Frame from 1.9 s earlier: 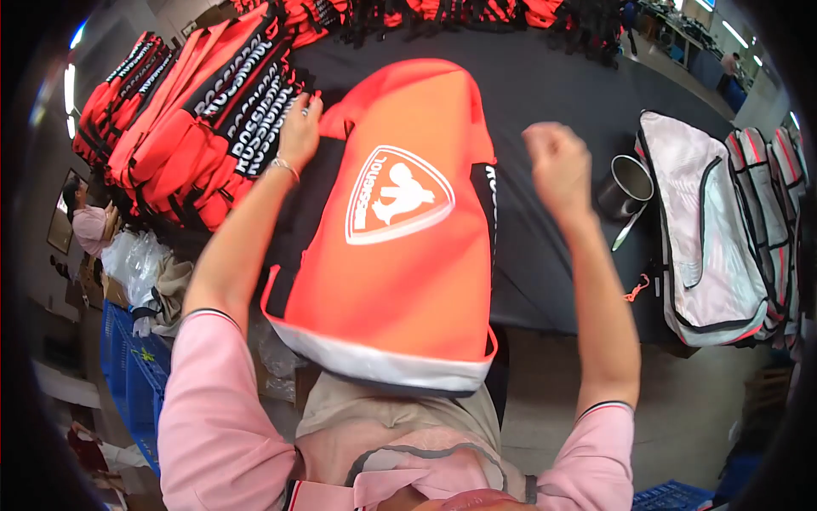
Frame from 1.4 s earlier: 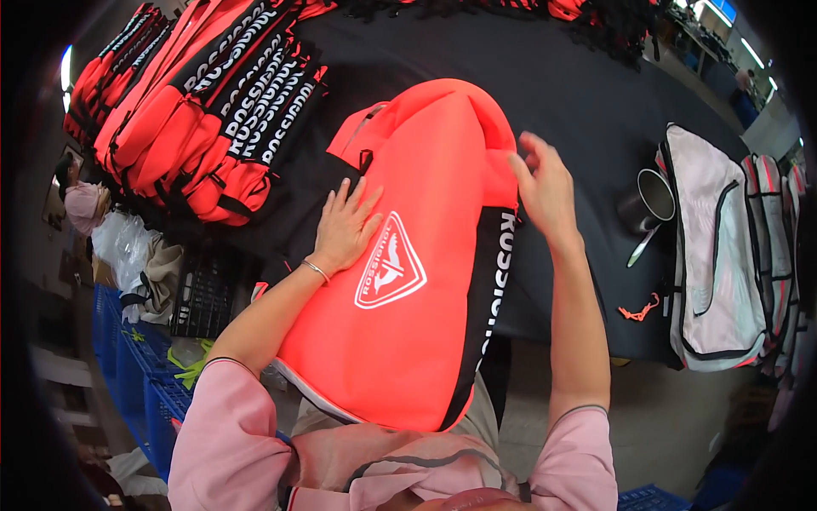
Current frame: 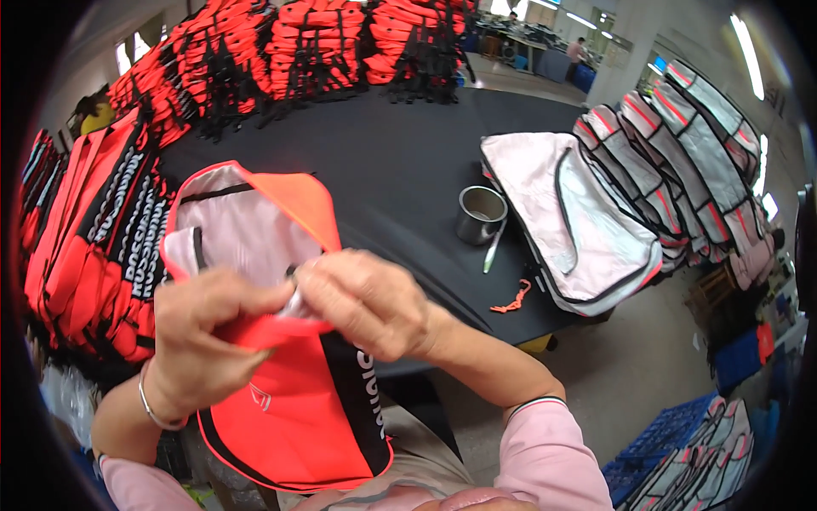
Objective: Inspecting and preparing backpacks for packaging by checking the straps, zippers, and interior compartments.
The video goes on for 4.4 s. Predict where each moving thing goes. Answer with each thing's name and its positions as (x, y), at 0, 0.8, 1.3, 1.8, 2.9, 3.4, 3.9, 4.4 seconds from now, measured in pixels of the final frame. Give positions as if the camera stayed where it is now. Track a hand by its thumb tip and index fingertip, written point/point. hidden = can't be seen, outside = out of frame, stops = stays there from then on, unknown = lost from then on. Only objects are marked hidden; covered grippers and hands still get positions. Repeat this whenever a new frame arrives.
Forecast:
red-orange Rossignol backpack: (287, 351) (313, 354) (302, 373) (289, 366) (277, 381) (300, 401) (303, 394) (287, 366)
left hand: (275, 326)/(281, 291) (342, 360)/(339, 347) (349, 384)/(354, 352) (270, 265)/(280, 249) (297, 325)/(293, 329) (325, 393)/(338, 338) (330, 416)/(318, 355) (270, 283)/(241, 220)
right hand: (322, 298)/(307, 274) (324, 306)/(337, 287) (296, 306)/(312, 303) (371, 282)/(371, 309) (327, 311)/(336, 306) (317, 275)/(366, 306) (311, 248)/(342, 272) (370, 275)/(369, 231)

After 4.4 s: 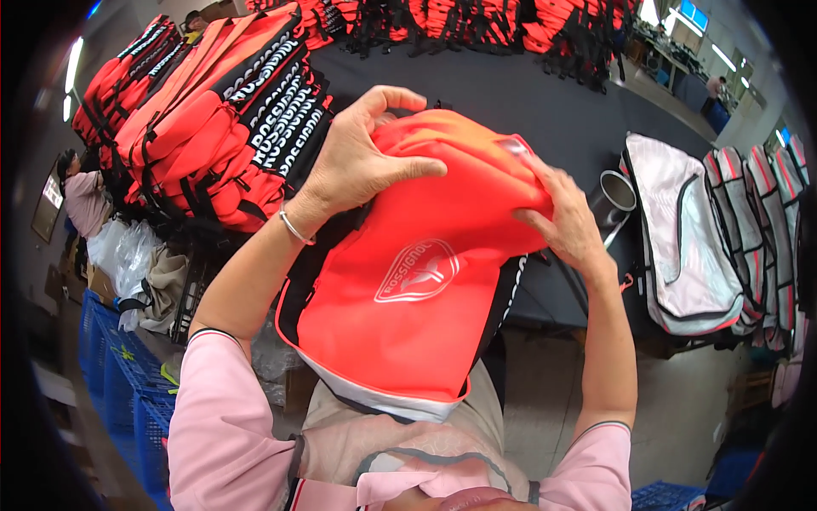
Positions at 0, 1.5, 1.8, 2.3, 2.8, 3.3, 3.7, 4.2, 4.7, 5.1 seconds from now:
red-orange Rossignol backpack: (415, 262) (441, 230) (437, 244) (424, 243) (431, 236) (434, 196) (432, 197) (431, 231) (433, 233) (419, 234)
left hand: (442, 174)/(426, 112) (334, 25)/(353, 29) (375, 195)/(372, 166) (445, 329)/(453, 290) (427, 308)/(444, 295) (429, 242)/(425, 251) (411, 240)/(402, 247) (359, 312)/(369, 318) (335, 268)/(309, 280) (318, 298)/(328, 299)
right hand: (520, 207)/(532, 168) (571, 83)/(586, 68) (442, 243)/(443, 213) (484, 366)/(488, 332) (465, 338)/(476, 321) (508, 223)/(507, 231) (488, 257)/(494, 262) (514, 310)/(529, 319) (350, 264)/(350, 243) (345, 285)/(338, 246)

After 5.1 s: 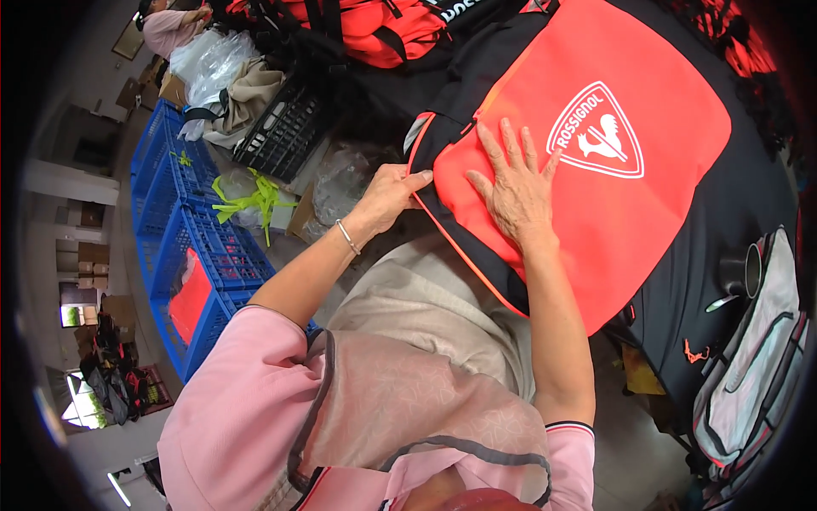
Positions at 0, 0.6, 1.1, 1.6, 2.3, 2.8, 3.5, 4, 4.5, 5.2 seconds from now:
red-orange Rossignol backpack: (581, 166) (569, 171) (560, 167) (561, 169) (566, 167) (564, 172) (552, 167) (566, 158) (556, 147) (545, 172)
left hand: (431, 171)/(441, 177) (433, 164)/(453, 169) (430, 141)/(461, 137) (454, 204)/(454, 182) (452, 192)/(476, 170) (458, 215)/(486, 174) (465, 174)/(503, 174) (528, 297)/(531, 276) (509, 283)/(514, 258) (516, 310)/(506, 299)
right hand: (471, 173)/(485, 126) (488, 168)/(508, 131) unknown

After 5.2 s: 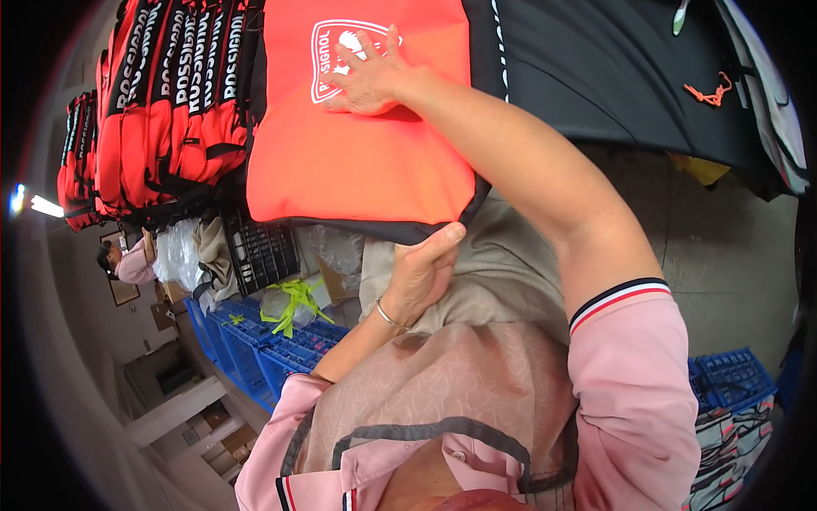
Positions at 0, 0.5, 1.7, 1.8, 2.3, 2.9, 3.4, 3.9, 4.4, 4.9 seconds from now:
red-orange Rossignol backpack: (370, 102) (374, 97) (348, 100) (347, 92) (143, 118) (433, 98) (454, 97) (420, 108) (445, 103) (423, 89)
left hand: (458, 229)/(437, 229) (447, 226)/(450, 209) (298, 227)/(251, 208) (312, 204)/(251, 190) (84, 211)/(54, 213) outside (326, 139)/(327, 111) (317, 130)/(310, 94) outside outside
right hand: (322, 110)/(322, 72) (328, 116)/(322, 79) (494, 155)/(429, 140) (483, 142)/(441, 133) unknown

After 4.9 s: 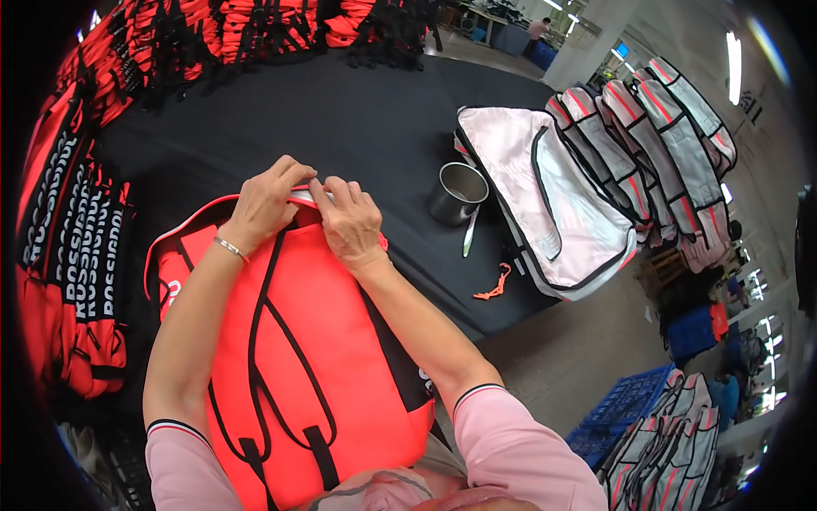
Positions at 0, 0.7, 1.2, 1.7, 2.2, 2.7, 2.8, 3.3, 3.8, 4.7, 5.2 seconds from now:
red-orange Rossignol backpack: (294, 351) (291, 399) (284, 416) (303, 414) (301, 404) (287, 371) (273, 384) (297, 369) (264, 426) (289, 428) (278, 403)
left hand: (289, 193)/(309, 173) (291, 459)/(292, 449) (291, 413)/(257, 385) (325, 386)/(338, 336) (326, 390)/(317, 329) (194, 225)/(188, 216) (204, 222)/(198, 211) (221, 209)/(216, 197) (201, 313)/(212, 327) (234, 373)/(255, 347) (151, 341)/(178, 281)
right hand: (327, 200)/(318, 182) (352, 434)/(325, 431) (317, 395)/(335, 390) (312, 280)/(323, 281) (314, 264)/(311, 253) (303, 229)/(314, 180) (228, 256)/(212, 206) (229, 223)/(213, 201) (241, 283)/(227, 263) (194, 270)/(222, 260) (248, 319)/(235, 256)

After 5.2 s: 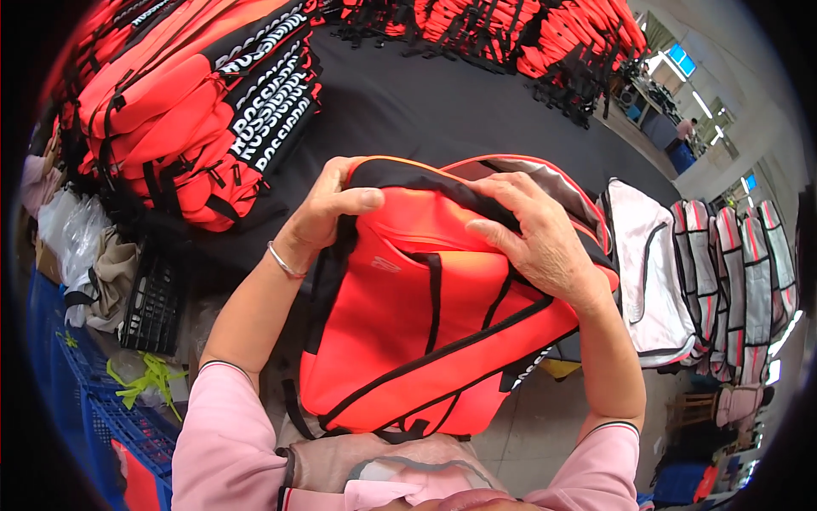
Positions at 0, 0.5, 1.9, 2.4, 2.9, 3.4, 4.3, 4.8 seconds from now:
red-orange Rossignol backpack: (447, 300) (432, 304) (428, 308) (431, 293) (423, 309) (429, 305) (420, 284) (403, 315)
left hand: (381, 198)/(411, 177) (398, 204)/(387, 192) (388, 199)/(378, 199) (321, 174)/(320, 179) (341, 199)/(329, 206) (376, 216)/(376, 174) (278, 162)/(275, 169) (383, 237)/(368, 222)
right hand: (471, 229)/(478, 187) (446, 209)/(459, 202) (421, 219)/(431, 202) (536, 248)/(538, 227) (580, 236)/(583, 257) (561, 218)/(550, 207) (594, 308)/(603, 305) (589, 311)/(601, 308)

